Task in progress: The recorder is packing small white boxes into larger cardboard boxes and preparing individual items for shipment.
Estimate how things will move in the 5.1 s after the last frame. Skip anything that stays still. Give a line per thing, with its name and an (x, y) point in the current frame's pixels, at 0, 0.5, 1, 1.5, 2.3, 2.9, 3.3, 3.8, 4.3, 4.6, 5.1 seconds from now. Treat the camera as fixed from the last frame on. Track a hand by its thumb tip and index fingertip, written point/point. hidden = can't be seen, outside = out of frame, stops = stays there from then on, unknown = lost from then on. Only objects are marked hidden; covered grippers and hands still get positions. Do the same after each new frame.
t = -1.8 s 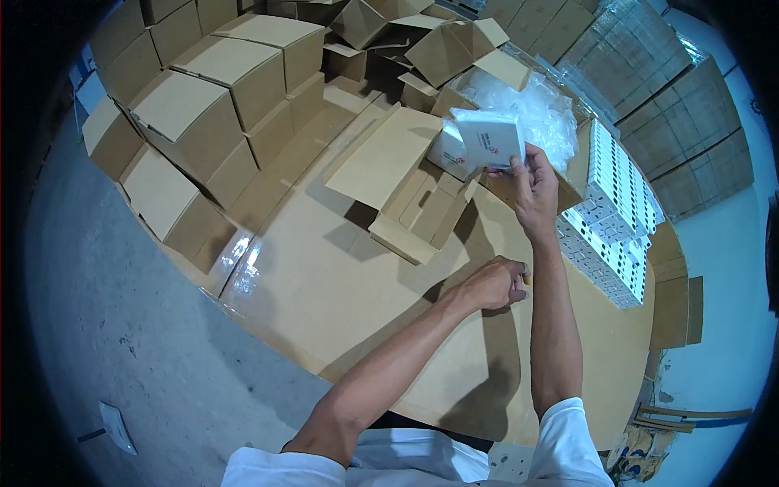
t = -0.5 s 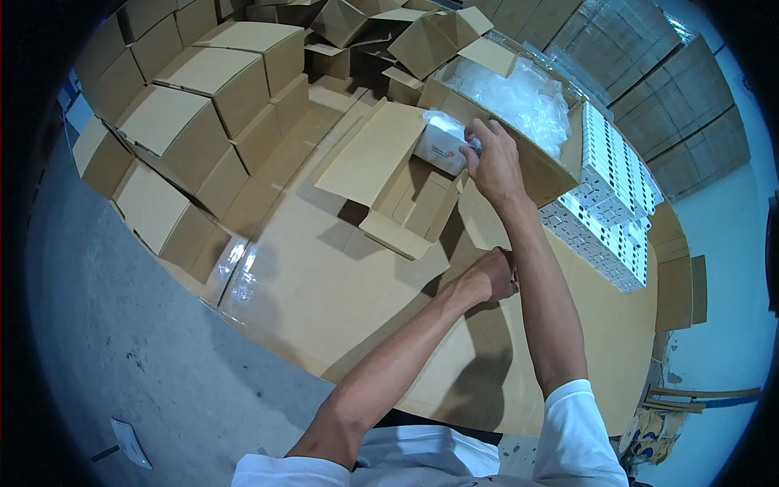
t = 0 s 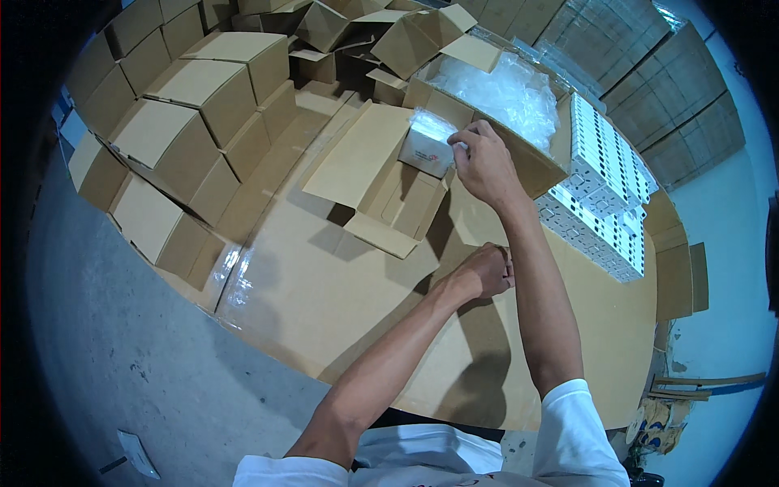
small white box with red logo: hidden hidden (681, 226) (665, 215) (669, 214) (673, 216) (677, 221) (620, 256) (587, 248) (577, 245) (565, 244)
left hand: (503, 279)/(504, 273) (559, 261)/(556, 248) (598, 255)/(592, 247) (599, 254)/(594, 247) (597, 253)/(591, 246) (594, 253)/(589, 246) (589, 258)/(582, 250) (594, 259)/(589, 248) (590, 256)/(583, 229) (581, 253)/(578, 217) (568, 251)/(572, 227)
right hand: (459, 149)/(456, 145) (569, 206)/(566, 193) (678, 220)/(679, 217) (657, 213)/(668, 210) (667, 206)/(675, 210) (672, 205)/(684, 214) (677, 210)/(689, 222) (626, 254)/(640, 258) (605, 268)/(613, 268) (601, 265)/(611, 259) (591, 266)/(601, 259)

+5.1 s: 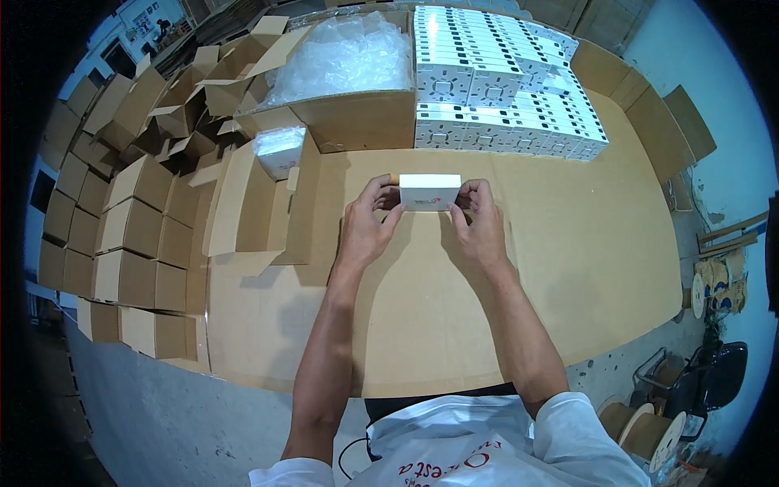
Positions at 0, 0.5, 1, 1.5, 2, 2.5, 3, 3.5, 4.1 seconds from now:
clear plastic bag: hidden hidden hidden hidden (421, 88) (448, 256) (447, 248) (448, 270) (440, 282)
left hand: (402, 209)/(395, 181) (388, 167)/(377, 151) (350, 20)/(357, 7) outside (380, 75)/(390, 54) (424, 249)/(433, 227) (418, 239)/(413, 210) (423, 245)/(424, 225) (410, 250)/(412, 234)
right hand: (451, 205)/(462, 191) (452, 211)/(472, 184) (474, 191)/(495, 155) (476, 193)/(497, 157) (511, 196)/(532, 152) (483, 260)/(477, 241) (474, 255)/(486, 255) (488, 244)/(484, 214) (461, 260)/(464, 254)

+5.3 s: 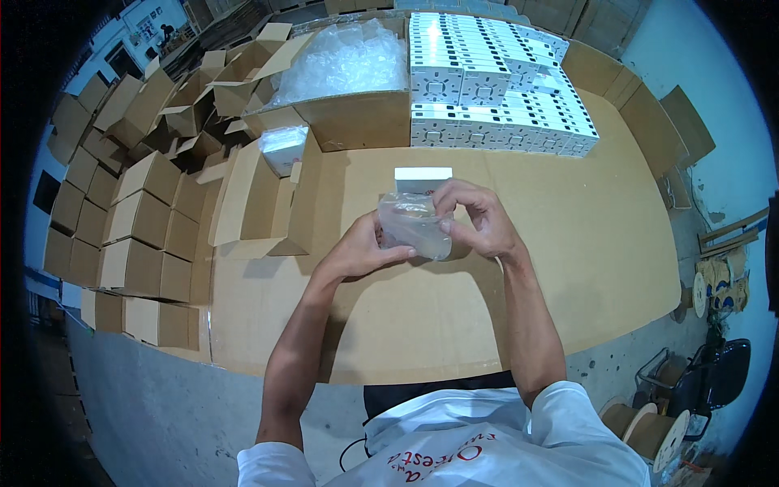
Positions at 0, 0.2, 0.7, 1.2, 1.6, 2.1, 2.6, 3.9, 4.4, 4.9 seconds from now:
small white box with red logo: (422, 184) (422, 184) (431, 172) (447, 157) (440, 170) (430, 192) (415, 205) (414, 204) (412, 209) (419, 218)
clear plastic bag: (415, 226) (414, 224) (410, 218) (417, 215) (410, 215) (411, 221) (416, 216) (418, 192) (414, 198) (418, 218)
left hand: (413, 257)/(409, 214) (411, 250)/(410, 220) (405, 238)/(404, 214) (411, 229)/(410, 205) (406, 226)/(405, 201) (407, 229)/(409, 199) (413, 209)/(412, 196) (383, 184)/(391, 176) (397, 200)/(399, 186) (400, 236)/(411, 224)
right hand: (441, 233)/(444, 226) (467, 179)/(460, 155) (452, 179)/(454, 161) (480, 166)/(484, 161) (475, 172)/(480, 165) (464, 182)/(469, 172) (449, 186)/(453, 176) (452, 175)/(451, 171) (434, 200)/(429, 181) (441, 232)/(429, 226)

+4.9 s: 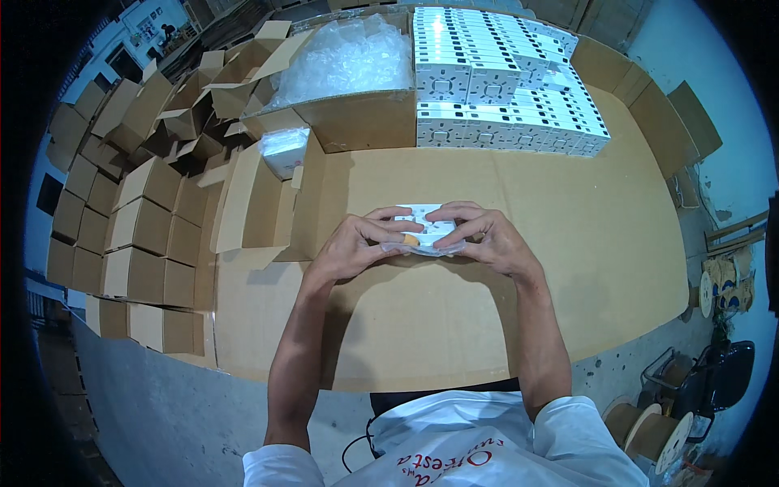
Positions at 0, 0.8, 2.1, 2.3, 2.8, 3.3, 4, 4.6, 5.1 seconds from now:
small white box with red logo: (425, 226) (422, 219) (428, 221) (435, 225) (437, 193) (331, 151) (291, 166) (293, 181) (292, 185)
clear plastic bag: (424, 235) (422, 214) (425, 220) (433, 224) (437, 190) (330, 147) (290, 165) (291, 179) (290, 182)
left hand: (406, 254)/(416, 242) (390, 208)/(401, 216) (407, 228)/(404, 210) (391, 237)/(391, 218) (363, 272)/(355, 250) (356, 289)/(354, 269) (351, 295)/(348, 275) stops
right hand: (448, 249)/(435, 244) (456, 214)/(437, 207) (436, 224)/(436, 212) (426, 236)/(427, 227) (401, 221)/(399, 213) (270, 203)/(271, 195) (237, 210)/(237, 199) (242, 218)/(241, 205) (245, 219)/(240, 211)

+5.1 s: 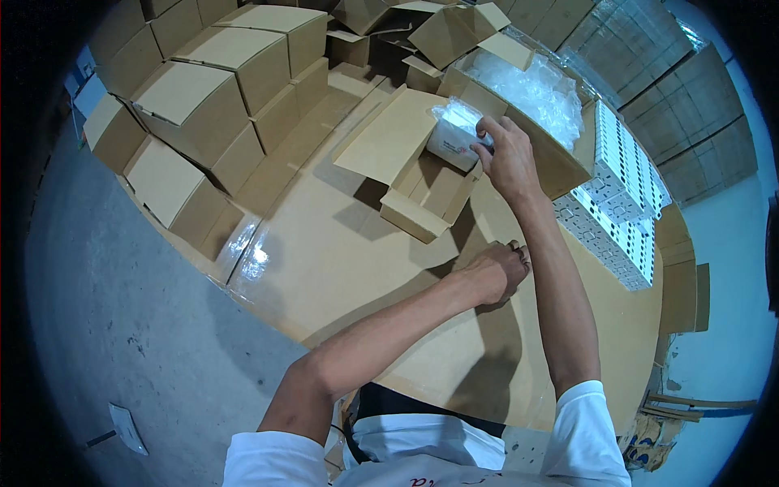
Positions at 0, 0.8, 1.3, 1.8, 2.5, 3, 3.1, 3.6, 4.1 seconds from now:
small white box with red logo: (456, 139) (462, 117) stops
clear plastic bag: (455, 135) (462, 114) stops
small white box with red logo: hidden hidden hidden (690, 239) (678, 219) (681, 221) (682, 221) (681, 223) (687, 228)
left hand: (510, 287)/(513, 268) (522, 280)/(527, 267) (577, 270)/(585, 255) (614, 274)/(622, 258) (611, 266)/(617, 252) stops
right hand: (476, 146)/(481, 134) (495, 150)/(500, 132) (613, 199)/(617, 175) (687, 236)/(693, 234) (671, 216)/(681, 215) (678, 216)/(686, 219) (680, 216)/(687, 218) (679, 216)/(686, 219) (684, 220)/(692, 222)

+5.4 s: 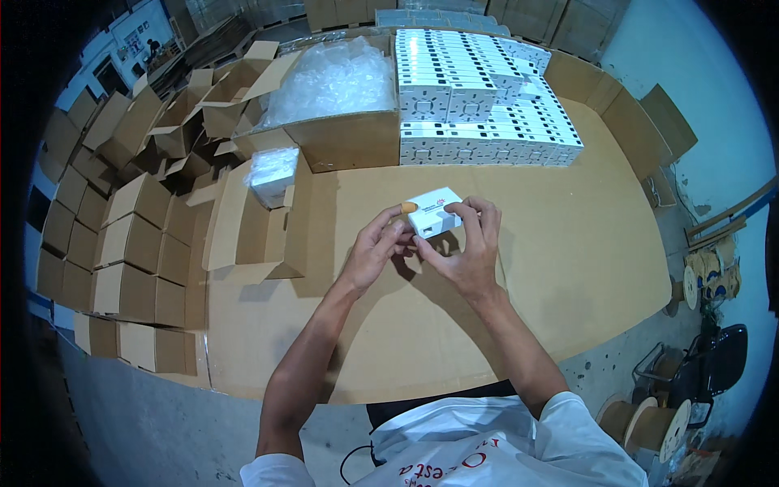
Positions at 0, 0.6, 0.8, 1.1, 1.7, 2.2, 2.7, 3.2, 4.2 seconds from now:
small white box with red logo: (435, 212) (415, 196) (417, 204) (414, 212) stops
left hand: (400, 223)/(409, 206) (392, 215)/(376, 183) (392, 219)/(384, 195) (391, 224)/(384, 204) (395, 226)/(381, 197) (384, 98)/(380, 91) (336, 14)/(338, 16) (325, 24)/(331, 21) (377, 240)/(358, 201)
right hand: (423, 239)/(448, 209) (437, 212)/(441, 190) (435, 217)/(438, 196) (437, 220)/(438, 202) (432, 225)/(437, 199) (441, 222)/(459, 177) (449, 197)/(464, 157) (450, 200)/(461, 159) (478, 259)/(480, 221)

